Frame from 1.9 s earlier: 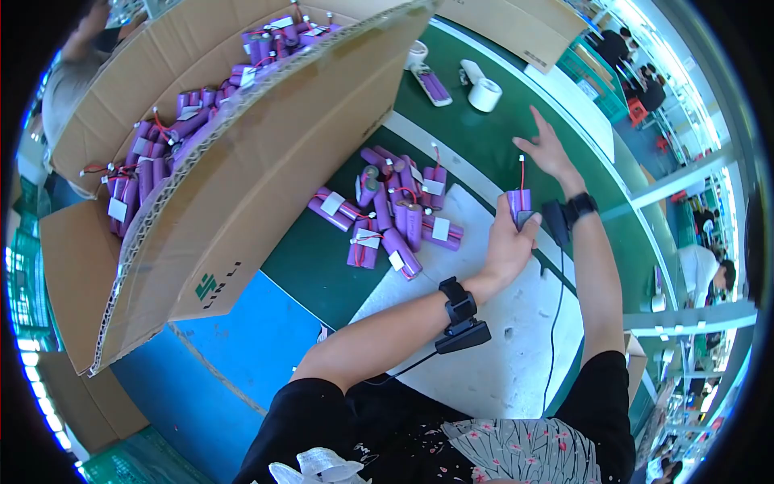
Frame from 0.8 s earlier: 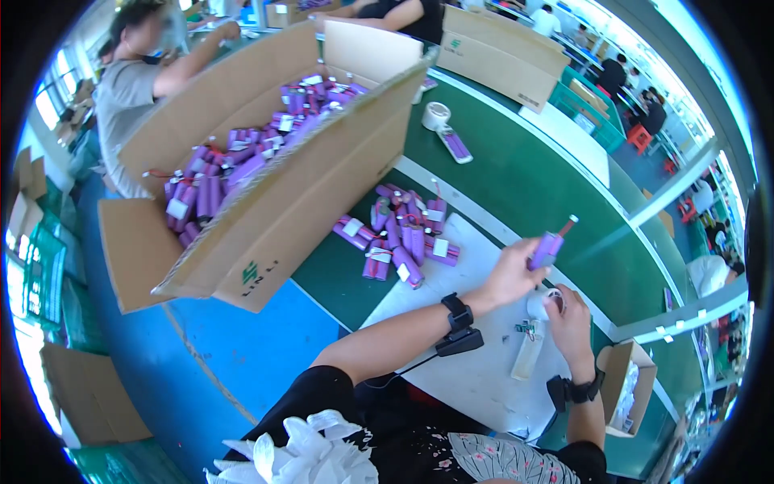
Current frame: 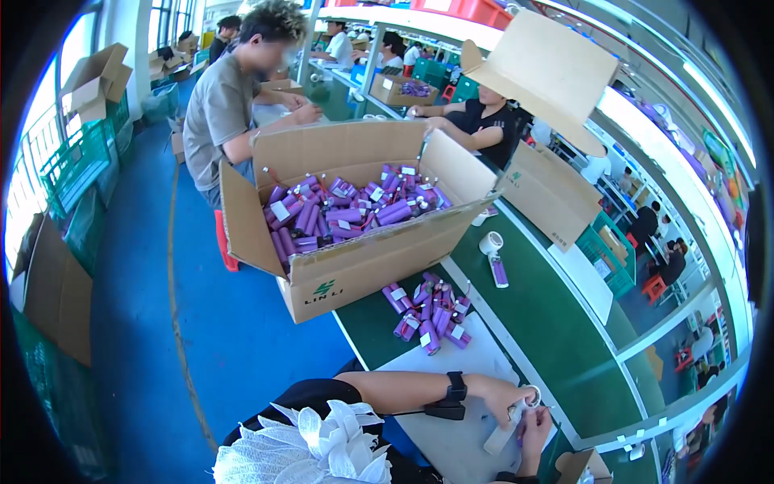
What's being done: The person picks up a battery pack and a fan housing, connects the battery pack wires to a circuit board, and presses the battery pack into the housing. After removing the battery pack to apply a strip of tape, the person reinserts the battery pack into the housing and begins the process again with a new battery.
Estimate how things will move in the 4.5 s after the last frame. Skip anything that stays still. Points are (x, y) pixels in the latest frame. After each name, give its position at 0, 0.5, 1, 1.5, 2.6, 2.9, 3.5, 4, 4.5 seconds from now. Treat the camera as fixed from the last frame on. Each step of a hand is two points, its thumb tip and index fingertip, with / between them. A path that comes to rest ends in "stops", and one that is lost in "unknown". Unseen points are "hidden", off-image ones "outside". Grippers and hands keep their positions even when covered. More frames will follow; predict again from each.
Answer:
purple battery pack: (531, 415) (521, 424) (518, 432) (510, 437) hidden hidden (518, 436) stops
left hand: (502, 425)/(528, 404) (506, 410)/(522, 410) (495, 407)/(503, 408) (494, 408)/(505, 410) (504, 417)/(508, 412) (511, 413)/(506, 410) (513, 410)/(504, 413) (504, 411)/(502, 410) (499, 412)/(511, 408)
right hand: (529, 411)/(532, 413) (510, 418)/(525, 417) (505, 423)/(517, 417) (496, 428)/(505, 421) (514, 426)/(519, 408) (510, 425)/(520, 408) (510, 421)/(514, 418) (504, 423)/(508, 420) (500, 424)/(505, 420)

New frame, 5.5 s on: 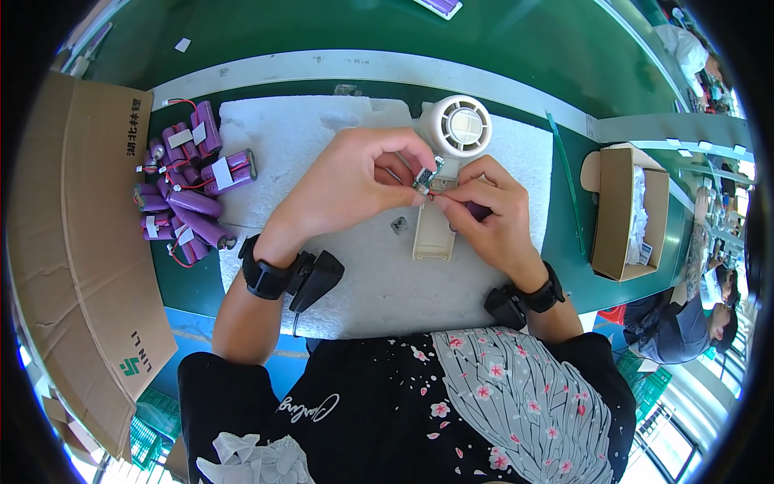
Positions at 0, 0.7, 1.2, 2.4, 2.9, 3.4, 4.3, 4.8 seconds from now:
purple battery pack: (479, 209) (465, 225) (473, 215) (473, 209) (469, 218) (472, 212) (477, 205) (480, 207)
small green circuit board: (424, 179) (438, 179) (443, 177) (449, 178) (448, 175) (448, 181) (442, 179) (447, 185)
left hand: (416, 202)/(429, 172) (415, 194)/(447, 167) (418, 190)/(442, 165) (418, 189)/(439, 174) (429, 195)/(444, 165) (427, 198)/(443, 166) (426, 195)/(438, 171) (423, 191)/(447, 177)
right hand: (442, 202)/(445, 198) (451, 201)/(447, 190) (443, 196)/(457, 168) (443, 192)/(454, 161) (449, 190)/(458, 170) (456, 192)/(460, 175) stops

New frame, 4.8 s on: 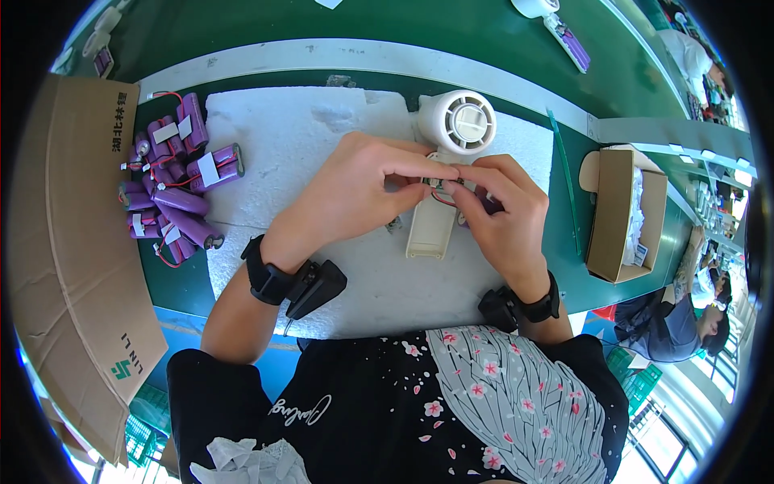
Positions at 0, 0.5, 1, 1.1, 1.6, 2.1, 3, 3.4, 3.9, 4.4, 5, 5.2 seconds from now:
purple battery pack: (476, 206) (478, 217) (488, 215) (489, 219) (495, 221) (451, 220) (440, 205) (435, 205) (432, 204) (431, 202) (438, 214) (442, 214)
white fan housing: (445, 159) (440, 163) (428, 141) (430, 140) (429, 142) (427, 141) (431, 141) (430, 141) (430, 139) (433, 139) (440, 147) (445, 146)
small green circuit board: (443, 183) (436, 184) (424, 161) (425, 161) (428, 162) (435, 162) (438, 158) (430, 160) (429, 159) (430, 160) (438, 170) (443, 169)
left hand: (418, 188)/(443, 174) (418, 192)/(444, 179) (406, 181)/(432, 157) (407, 178)/(432, 154) (410, 175)/(431, 151) (414, 174)/(433, 153) (412, 174)/(435, 154) (418, 172)/(437, 148) (415, 190)/(434, 152) (413, 192)/(435, 151) (431, 197)/(444, 157) (437, 198)/(453, 157)
right hand: (452, 185)/(458, 169) (452, 226)/(460, 190) (478, 225)/(452, 177) (483, 226)/(451, 176) (504, 278)/(456, 179) (448, 265)/(442, 183) (440, 243)/(442, 214) (440, 241)/(457, 229) (444, 238)/(466, 227) (438, 235)/(456, 212) (442, 202)/(451, 178) (445, 193)/(454, 185)

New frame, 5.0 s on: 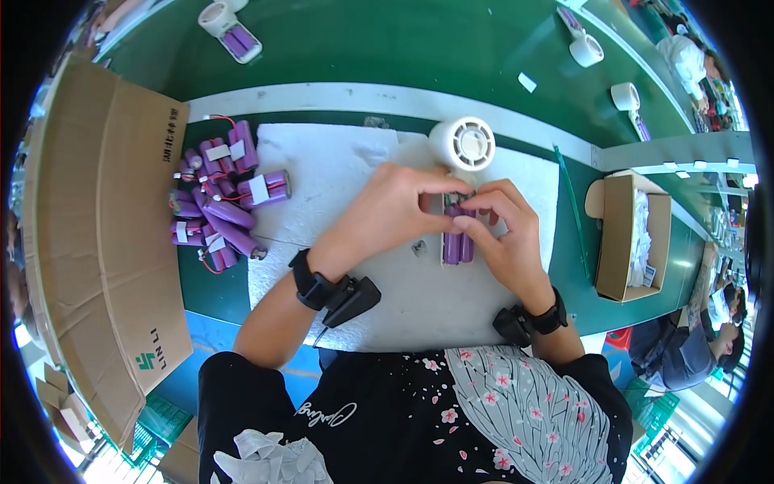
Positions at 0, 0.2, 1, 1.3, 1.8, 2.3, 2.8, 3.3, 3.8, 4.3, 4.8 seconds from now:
purple battery pack: (457, 238) (459, 245) (642, 123) stops
white fan housing: (460, 180) (462, 185) (644, 106) stops
purple battery pack: (264, 189) (264, 189) (264, 189) (345, 182) (469, 182) (489, 190) (473, 169) (472, 179) (472, 172) (454, 170) (421, 136)
left hand: (451, 224)/(463, 189) (456, 226)/(470, 189) (354, 155)/(370, 117) (273, 192)/(308, 157) (452, 210)/(505, 174) (509, 204)/(507, 184) (490, 176)/(496, 147) (495, 190)/(507, 159) (490, 186)/(501, 154) (484, 186)/(488, 149) (454, 160)/(449, 104)
right hand: (461, 229)/(469, 207) (463, 221)/(471, 214) (500, 146)/(510, 109) (497, 167)/(501, 152) (517, 167)/(472, 164) (530, 170)/(495, 146) (483, 197)/(481, 208) (487, 200)/(478, 197) (486, 196)/(478, 199) (484, 198)/(480, 202) (619, 191)/(615, 197)

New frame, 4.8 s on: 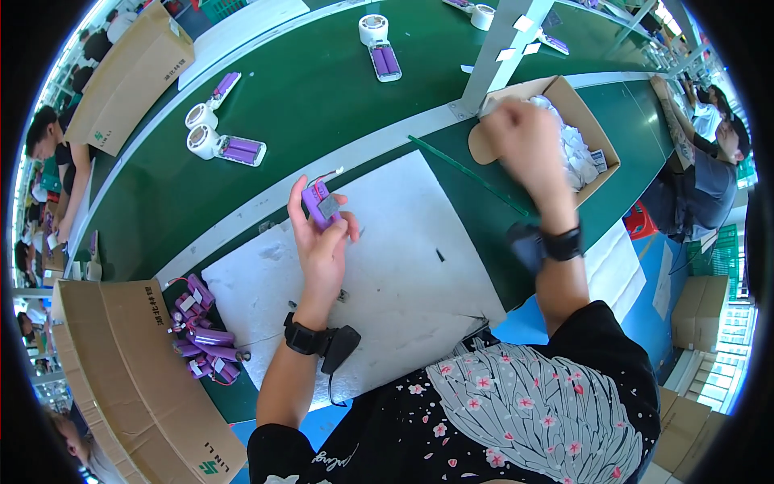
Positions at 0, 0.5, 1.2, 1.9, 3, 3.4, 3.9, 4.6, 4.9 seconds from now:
purple battery pack: (322, 206) (344, 204) (335, 206) (338, 199) (377, 198) (376, 200) (373, 201) (368, 203) (363, 200)
thin green strip: (469, 174) (469, 174) (469, 174) (461, 167) (415, 214) (416, 225) (411, 224) (405, 235) (395, 216)
left hand: (332, 215)/(305, 176) (354, 223)/(327, 176) (342, 221)/(319, 181) (339, 220)/(316, 175) (365, 219)/(368, 183) (356, 216)/(359, 182) (353, 215)/(358, 185) (350, 214)/(356, 187) (344, 213)/(350, 186)
right hand: (494, 123)/(498, 130) (521, 141)/(525, 141) (519, 129)/(524, 121) (473, 168)/(474, 162) (394, 183)/(391, 174) (397, 183)/(397, 176) (394, 187)/(393, 179) (399, 187)/(389, 181) (400, 183)/(393, 177)

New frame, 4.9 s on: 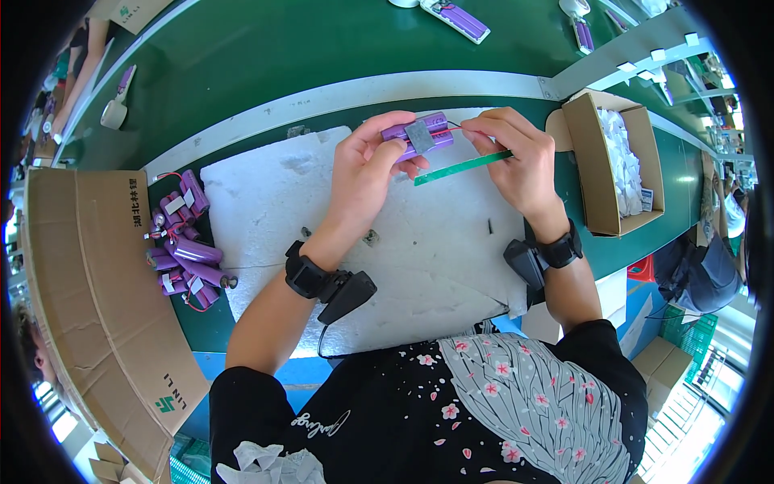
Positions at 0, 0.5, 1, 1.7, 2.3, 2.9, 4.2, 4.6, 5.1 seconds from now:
thin green strip: (462, 167) (457, 162) (453, 162) (455, 158) (457, 164) (460, 167) (464, 185) (485, 187) (484, 175)
left hand: (398, 143)/(413, 115) (403, 146)/(419, 118) (409, 145)/(420, 118) (407, 148)/(421, 123) (410, 148)/(424, 128) stops
right hand: (473, 132)/(470, 124) (472, 131)/(468, 124) (470, 133)/(467, 125) (476, 140)/(464, 127) (467, 141)/(462, 131) (465, 141)/(461, 131) (458, 148)/(453, 138) (469, 140)/(470, 132) (471, 139)/(465, 121)

